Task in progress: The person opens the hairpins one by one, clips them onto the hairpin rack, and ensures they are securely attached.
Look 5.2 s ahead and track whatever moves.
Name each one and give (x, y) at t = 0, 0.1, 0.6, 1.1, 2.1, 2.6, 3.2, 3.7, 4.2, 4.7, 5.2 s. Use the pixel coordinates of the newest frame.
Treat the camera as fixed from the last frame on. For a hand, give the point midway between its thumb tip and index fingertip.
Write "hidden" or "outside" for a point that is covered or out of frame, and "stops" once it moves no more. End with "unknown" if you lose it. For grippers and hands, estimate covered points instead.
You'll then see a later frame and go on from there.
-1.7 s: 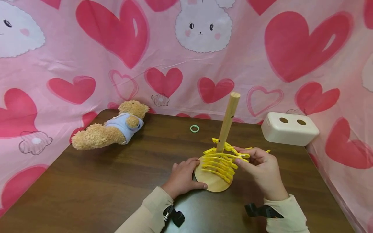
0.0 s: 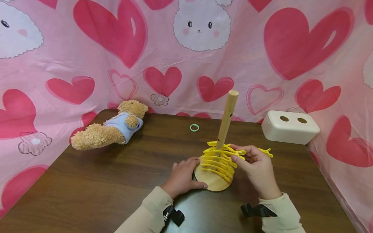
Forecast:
yellow hair clip: (262, 151) (262, 151) (262, 151) (262, 151) (262, 151) (262, 151) (262, 151) (262, 151) (262, 151) (262, 151) (254, 148)
right hand: (234, 153) (234, 154) (235, 153) (234, 154) (233, 154) (230, 153) (231, 154) (232, 153) (244, 149) (253, 147) (260, 152)

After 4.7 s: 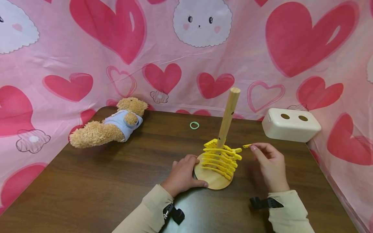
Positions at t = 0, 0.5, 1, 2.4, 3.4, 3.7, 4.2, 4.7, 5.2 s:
yellow hair clip: (252, 146) (256, 146) (257, 148) (262, 145) (254, 135) (249, 138) (236, 140) (231, 141) (230, 143)
right hand: (254, 145) (260, 150) (271, 153) (273, 143) (267, 138) (261, 140) (249, 143) (241, 145) (238, 145)

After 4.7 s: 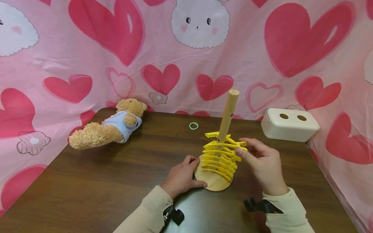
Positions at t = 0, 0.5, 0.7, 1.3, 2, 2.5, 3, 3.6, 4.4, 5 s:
yellow hair clip: (226, 142) (224, 143) (224, 143) (224, 143) (218, 139) stops

